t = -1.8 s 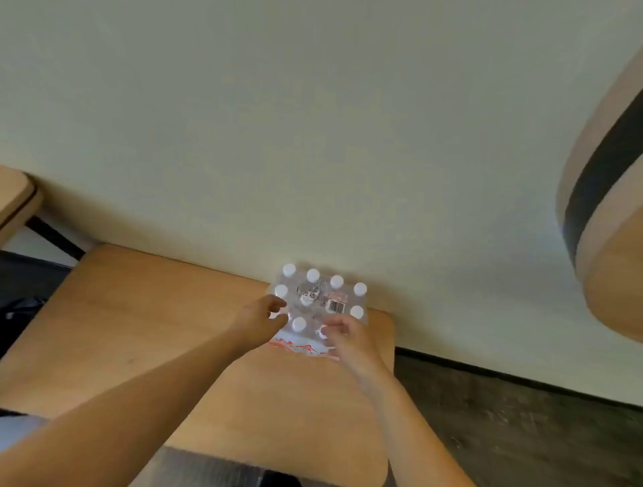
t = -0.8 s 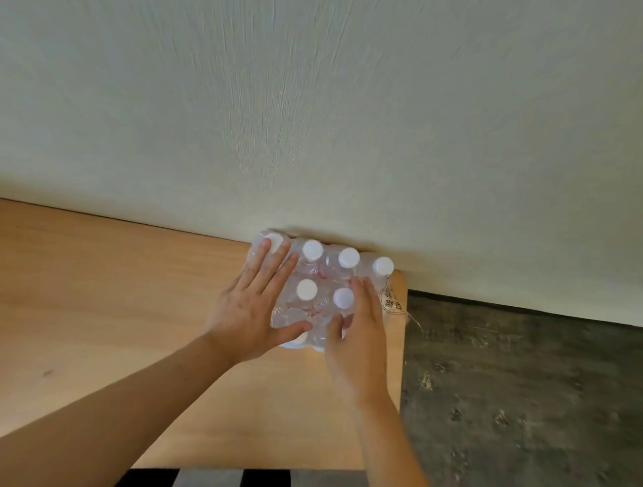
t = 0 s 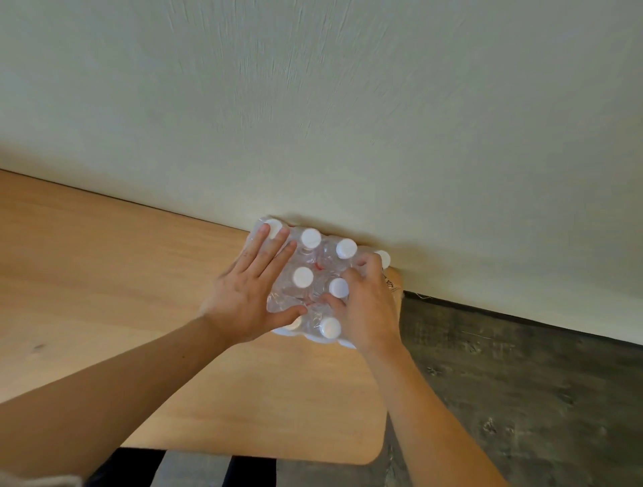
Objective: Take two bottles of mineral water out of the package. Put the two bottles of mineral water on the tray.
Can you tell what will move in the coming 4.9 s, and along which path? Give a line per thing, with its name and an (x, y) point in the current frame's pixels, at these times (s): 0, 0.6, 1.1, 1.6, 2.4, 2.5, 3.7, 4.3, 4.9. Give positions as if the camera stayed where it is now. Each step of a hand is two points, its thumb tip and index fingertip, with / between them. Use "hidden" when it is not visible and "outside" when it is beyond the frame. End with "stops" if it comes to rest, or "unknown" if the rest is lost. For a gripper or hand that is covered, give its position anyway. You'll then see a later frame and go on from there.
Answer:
clear water bottle with white cap and red label: (336, 291) (349, 280) (314, 275) (182, 294) (178, 309) (180, 310) (212, 316) outside hidden
clear water bottle with white cap and red label: (301, 282) (301, 282) (299, 282) (297, 282) (306, 279) (310, 277) (349, 286) (194, 315) hidden
left hand: (305, 305)/(289, 238) (303, 302)/(288, 238) (321, 332)/(307, 262) (198, 327)/(201, 311) (195, 337)/(202, 325) (198, 339)/(206, 326) (235, 335)/(224, 302) outside unknown
right hand: (328, 292)/(345, 285) (355, 272)/(378, 263) (347, 227)/(366, 234) (280, 288)/(293, 269) (307, 291)/(316, 262) (320, 288)/(330, 252) (291, 316)/(318, 285) (152, 398)/(169, 325) unknown

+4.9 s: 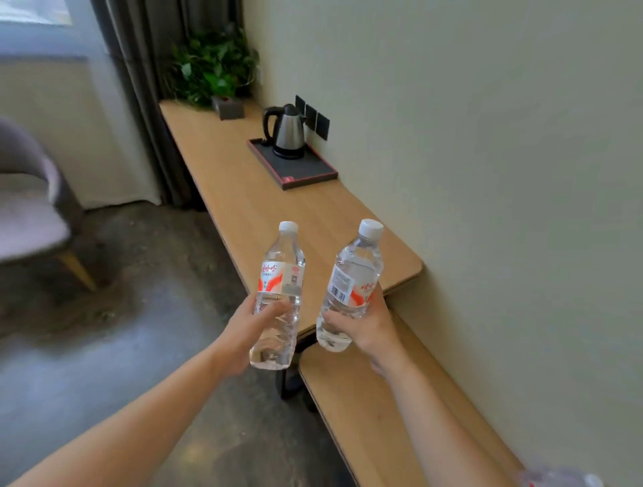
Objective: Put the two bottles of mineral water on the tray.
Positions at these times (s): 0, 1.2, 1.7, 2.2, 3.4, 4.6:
clear water bottle with white cap and red label: (278, 296) (204, 158) (233, 141) (258, 147) (249, 125) (246, 133)
clear water bottle with white cap and red label: (349, 287) (235, 164) (245, 157) (271, 159) (256, 132) (255, 141)
left hand: (292, 305)/(289, 296) (204, 156)/(208, 162) (230, 144)/(236, 146) (253, 154)/(262, 145) (257, 118)/(266, 115) (255, 123)/(262, 122)
right hand: (324, 317)/(341, 284) (220, 172)/(237, 162) (229, 160)/(250, 159) (257, 163)/(277, 155) (265, 130)/(272, 119) (266, 132)/(269, 129)

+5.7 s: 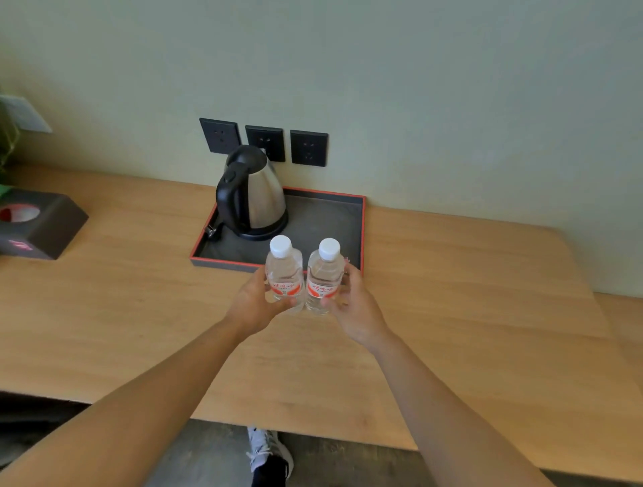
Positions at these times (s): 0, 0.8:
clear water bottle with white cap and red label: (284, 276) (307, 196)
clear water bottle with white cap and red label: (323, 278) (340, 203)
left hand: (298, 302)/(281, 269) (315, 219)/(312, 189)
right hand: (321, 301)/(334, 261) (330, 218)/(340, 188)

